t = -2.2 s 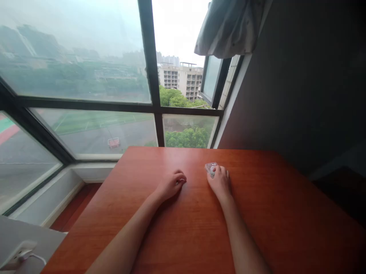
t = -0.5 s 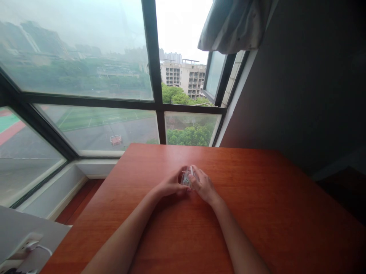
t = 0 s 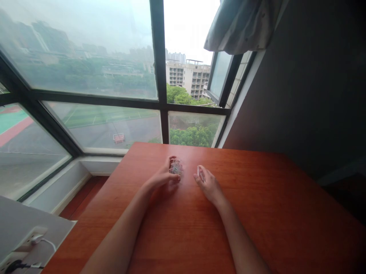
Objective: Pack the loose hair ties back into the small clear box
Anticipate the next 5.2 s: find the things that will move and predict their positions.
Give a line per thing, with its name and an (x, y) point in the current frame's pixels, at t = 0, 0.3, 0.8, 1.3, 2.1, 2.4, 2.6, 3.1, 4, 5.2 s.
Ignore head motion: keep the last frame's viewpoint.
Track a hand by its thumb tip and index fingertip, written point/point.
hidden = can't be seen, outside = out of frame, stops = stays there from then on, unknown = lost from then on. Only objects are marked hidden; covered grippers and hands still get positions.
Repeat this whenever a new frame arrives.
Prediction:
small clear plastic box: (176, 168) (157, 161) (154, 164) (157, 161) (159, 158) (182, 169) (183, 171) (186, 170) (160, 162) (160, 162)
clear square lid: (201, 174) (199, 175) (198, 175) (197, 175) (196, 176) (196, 176) (195, 176) (195, 175) (196, 176) (176, 167)
bunch of colorful hair ties: (176, 170) (156, 162) (156, 171) (150, 169) stops
left hand: (179, 177)/(178, 158) (158, 171)/(161, 154) (155, 172)/(160, 156) (155, 171)/(162, 153) (162, 168)/(161, 150) (184, 177)/(180, 161) (181, 177)/(176, 170) (180, 173)/(186, 165) (190, 175)/(192, 173) (195, 186)/(198, 183)
right hand: (195, 175)/(198, 167) (193, 178)/(196, 167) (192, 179)/(196, 168) (192, 180)/(196, 168) (190, 181)/(195, 168) (190, 181)/(195, 168) (190, 181)/(195, 169) (191, 179)/(196, 167) (203, 173)/(200, 179) (199, 181)/(193, 181)

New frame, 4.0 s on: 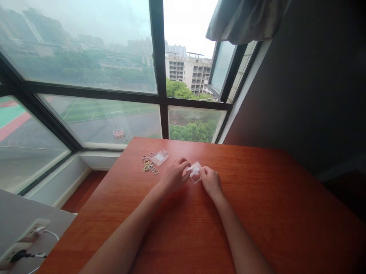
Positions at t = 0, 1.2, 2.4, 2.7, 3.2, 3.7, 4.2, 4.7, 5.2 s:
clear square lid: (196, 172) (176, 162) stops
left hand: (190, 170)/(191, 168) (195, 182)/(197, 179) stops
right hand: (202, 168)/(199, 174) (199, 176)/(193, 177) stops

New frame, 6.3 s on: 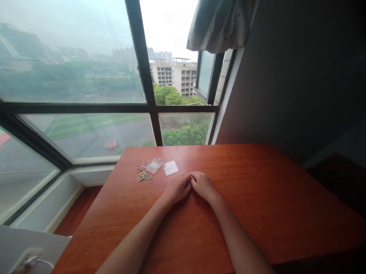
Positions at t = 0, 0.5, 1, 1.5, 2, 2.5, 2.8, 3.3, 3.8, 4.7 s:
left hand: (190, 183)/(193, 182) (189, 183)/(193, 181) (190, 183)/(193, 181) (189, 184)/(193, 182) (189, 184)/(191, 184) (188, 184)/(192, 184) (188, 184)/(191, 184) (188, 184)/(190, 185) (188, 184)/(190, 184) (181, 176)/(184, 177)

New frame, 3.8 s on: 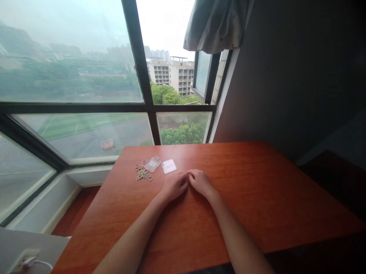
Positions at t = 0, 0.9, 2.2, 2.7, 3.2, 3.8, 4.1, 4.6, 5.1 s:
small clear plastic box: (152, 164) (152, 164) (180, 171) (187, 173) (185, 172) (172, 170) stops
clear square lid: (169, 166) (169, 166) (192, 174) (199, 172) (197, 171) (185, 170) (186, 170) (189, 168) (189, 168)
bunch of colorful hair ties: (143, 172) (143, 172) (143, 172) (143, 172) (143, 172) (143, 172) (171, 186) (176, 184) (186, 185)
left hand: (186, 182)/(188, 182) (179, 174)/(182, 175) (178, 173)/(177, 167) (184, 180)/(185, 169) (183, 177)/(184, 171) (165, 177)/(163, 165) (167, 192)/(165, 185) (169, 191)/(170, 185) (180, 190)/(181, 188)
right hand: (190, 175)/(186, 176) (190, 175)/(185, 177) (199, 172)/(197, 169) (207, 171)/(206, 168) (204, 170)/(203, 168) (192, 174)/(190, 173) stops

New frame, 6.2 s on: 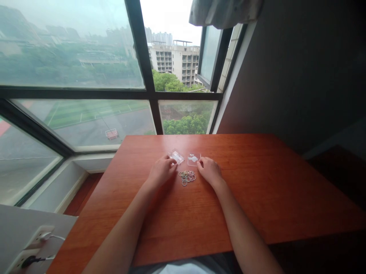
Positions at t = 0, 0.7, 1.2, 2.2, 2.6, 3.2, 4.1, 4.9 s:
left hand: (177, 165)/(176, 167) (179, 168)/(179, 171) (179, 167)/(179, 170) (177, 165)/(178, 165) (178, 165)/(179, 166) (178, 167)/(182, 167) (188, 167)/(188, 169) (175, 158)/(175, 159)
right hand: (198, 163)/(199, 165) (203, 162)/(201, 162) (203, 162)/(201, 162) (195, 175)/(196, 178) (196, 176)/(195, 179) (196, 177)/(195, 179) (192, 167)/(191, 166) (193, 167)/(191, 167)

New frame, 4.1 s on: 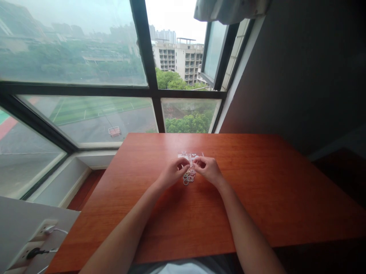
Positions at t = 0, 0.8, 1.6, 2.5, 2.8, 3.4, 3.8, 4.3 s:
left hand: (190, 166)/(190, 168) (177, 156)/(177, 157) (177, 158)/(179, 157) (177, 159)/(179, 158) (178, 160)/(180, 158) (178, 160)/(181, 159) (179, 159)/(182, 159) (189, 165)/(190, 164)
right hand: (194, 165)/(193, 165) (195, 166)/(193, 166) (197, 171)/(193, 171) (195, 173)/(191, 173) (196, 174)/(191, 174) (194, 175)/(191, 176) (193, 173)/(190, 174) (193, 165)/(191, 165)

